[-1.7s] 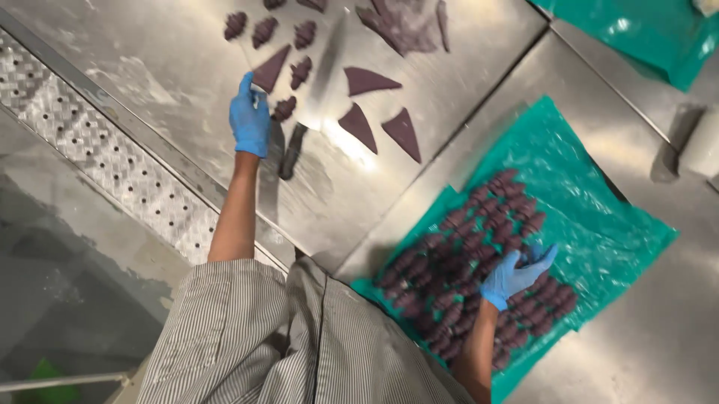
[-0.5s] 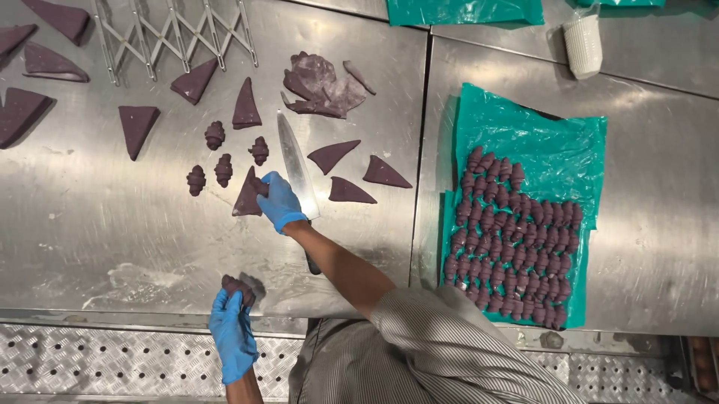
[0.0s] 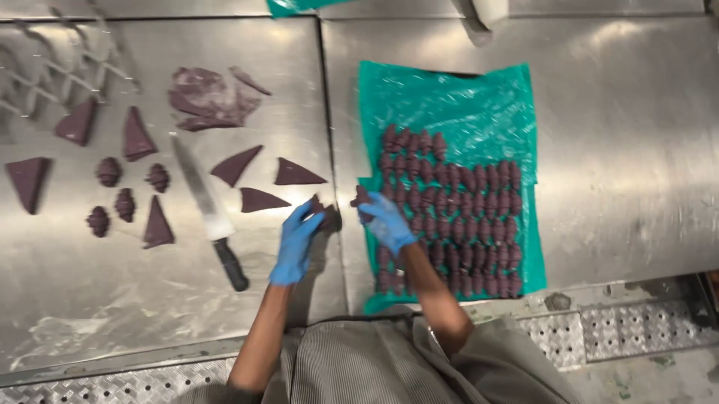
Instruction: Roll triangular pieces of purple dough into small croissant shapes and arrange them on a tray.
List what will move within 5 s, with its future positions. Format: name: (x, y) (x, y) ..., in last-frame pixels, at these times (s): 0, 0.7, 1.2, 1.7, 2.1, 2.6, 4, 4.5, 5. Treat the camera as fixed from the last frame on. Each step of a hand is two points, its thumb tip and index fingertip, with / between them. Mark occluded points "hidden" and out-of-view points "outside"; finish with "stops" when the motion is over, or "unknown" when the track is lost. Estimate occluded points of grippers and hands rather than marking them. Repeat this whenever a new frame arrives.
rolled purple croissant: (319, 212) (474, 124) (474, 128) (528, 165) stops
rolled purple croissant: (363, 203) (505, 126) (488, 134) (541, 167) stops
rolled purple croissant: (158, 177) (158, 177) (158, 177) (158, 177) (158, 177) (201, 189) (583, 163) (576, 160) (564, 156)
rolled purple croissant: (98, 221) (98, 221) (98, 221) (98, 221) (98, 221) (171, 233) (568, 159) (557, 161) (553, 166)
left hand: (320, 215)/(318, 201) (482, 130)/(465, 121) (479, 136)/(464, 127) (417, 160)/(415, 144) (188, 244)/(172, 240) (215, 230)/(198, 228) (554, 160)/(538, 163) (546, 171)/(532, 166) (555, 154)/(540, 149)
right hand: (363, 205)/(362, 193) (496, 131)/(496, 124) (473, 139)/(481, 133) (472, 134)/(481, 127) (424, 144)/(422, 148) (243, 187)/(252, 182) (548, 173)/(555, 164) (546, 170)/(554, 162) (542, 163)/(547, 158)

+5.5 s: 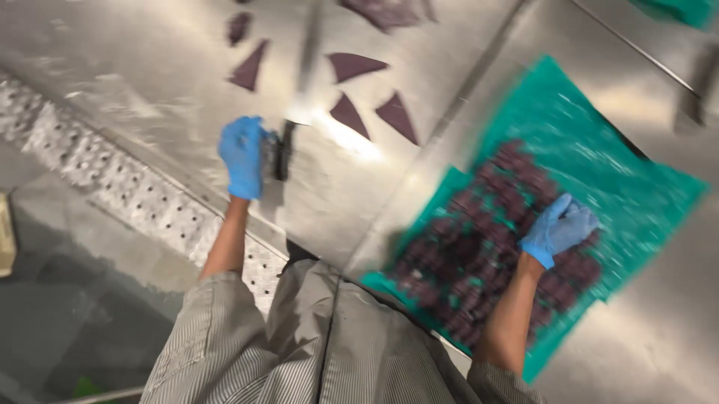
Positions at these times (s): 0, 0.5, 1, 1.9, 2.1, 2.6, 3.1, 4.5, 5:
rolled purple croissant: (238, 28) (238, 34) (197, 27) (497, 248) (551, 271) (558, 276) (544, 260) (541, 271) (541, 271)
rolled purple croissant: hidden outside outside (541, 264) (553, 269) (545, 263) (536, 258) stops
left hand: (256, 127)/(254, 120) (253, 54)/(240, 28) (209, 40)/(207, 28) (477, 241)/(483, 227) (526, 267)/(528, 250) (532, 281)/(558, 260) (504, 252)/(522, 242) (386, 120)/(402, 105) (393, 180)/(415, 161)
right hand: (563, 195)/(559, 211) (253, 1)/(272, 18) outside (521, 251)/(530, 257) (538, 259)/(547, 261) (543, 270)/(541, 264) (530, 253)/(536, 259) (372, 282)/(379, 278) (402, 231)/(371, 214)

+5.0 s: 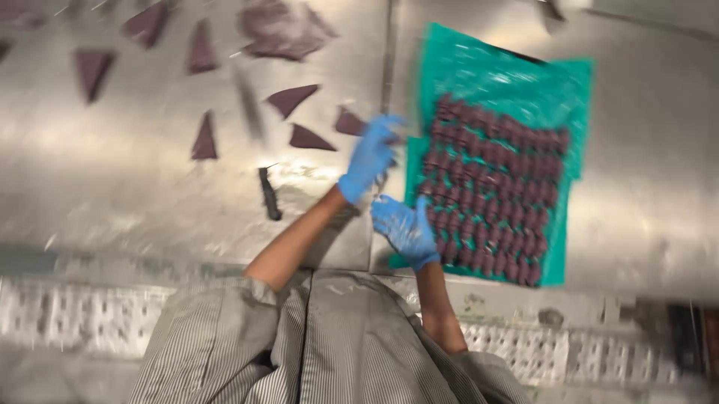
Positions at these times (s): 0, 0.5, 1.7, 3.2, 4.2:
purple dough piece: hidden (212, 149) (126, 162) (125, 132) (113, 137)
left hand: (389, 154)/(402, 126) (182, 158)/(176, 134) (126, 178)/(132, 174) (143, 220)/(136, 176) (114, 198)/(106, 167)
right hand: (421, 197)/(384, 196) (225, 133)/(222, 127) (100, 142)/(103, 146) (121, 80)/(121, 85) (100, 105)/(114, 90)

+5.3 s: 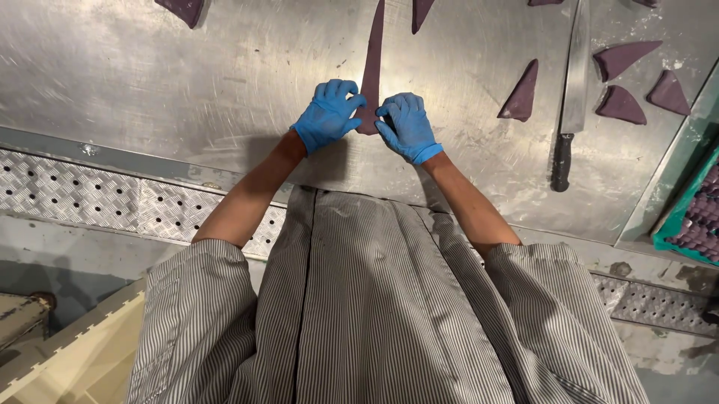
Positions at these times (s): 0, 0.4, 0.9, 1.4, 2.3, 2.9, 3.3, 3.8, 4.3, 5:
purple dough piece: (372, 79) (370, 74) (376, 76) (371, 65) (357, 68) (357, 60) (351, 52) (402, 52) (620, 148) outside
left hand: (360, 122)/(362, 106) (352, 136)/(358, 114) (369, 134)/(360, 122) (365, 116)/(359, 102) (366, 112)/(367, 93) (372, 86)/(368, 69) (374, 71)/(381, 44) (380, 59)/(397, 57) (477, 118)/(490, 113) (662, 272)/(653, 262)
right hand: (377, 124)/(382, 112) (379, 141)/(380, 123) (373, 132)/(384, 122) (368, 121)/(380, 105) (370, 107)/(371, 92) (370, 91)/(375, 69) (380, 67)/(399, 28) (402, 73)/(406, 23) (509, 133)/(521, 96) (677, 290)/(698, 265)

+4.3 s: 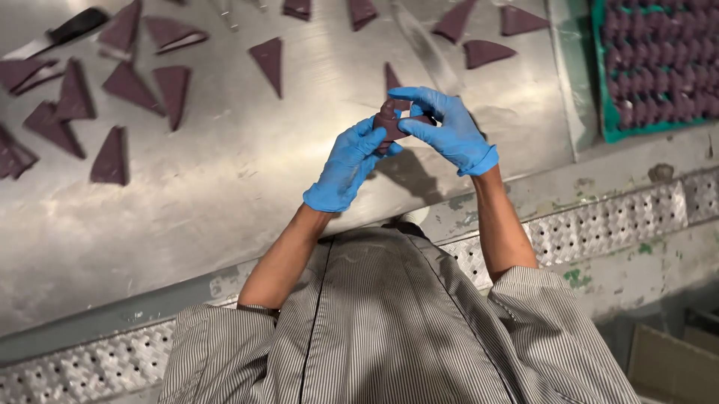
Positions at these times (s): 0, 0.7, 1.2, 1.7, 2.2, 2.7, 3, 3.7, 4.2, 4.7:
purple dough piece: (390, 121) outside outside outside outside outside outside outside stops
purple dough triangle: (521, 21) (521, 21) (521, 21) (521, 21) (521, 21) (521, 21) (521, 21) (521, 21) (521, 21) outside
left hand: (374, 129)/(390, 116) (661, 143)/(657, 136) outside/(717, 113) outside outside outside outside (460, 84)/(449, 70) (461, 56)/(450, 42) (509, 93)/(503, 69)
right hand: (403, 125)/(395, 93) (691, 150)/(697, 114) outside outside (717, 1)/outside outside outside outside (681, 6)/(681, 6) outside

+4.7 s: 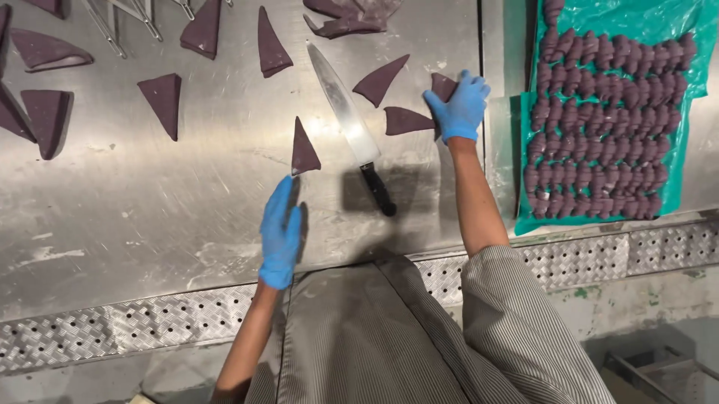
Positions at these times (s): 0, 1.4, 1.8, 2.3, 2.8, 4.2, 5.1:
purple dough triangle: (444, 86) (208, 257) (229, 239) (211, 223) (216, 211) (169, 229) (216, 216)
left hand: (302, 208)/(294, 181) (246, 238)/(253, 225) (256, 233)/(259, 220) (268, 254)/(244, 225) (277, 241)/(256, 214) (254, 250)/(239, 220) (240, 233)/(246, 229)
right hand: (430, 93)/(461, 75) (293, 219)/(298, 228) (243, 207)/(238, 208) (232, 196)/(229, 198) (228, 190)/(226, 191) (219, 141)/(215, 124) (267, 232)/(265, 226)

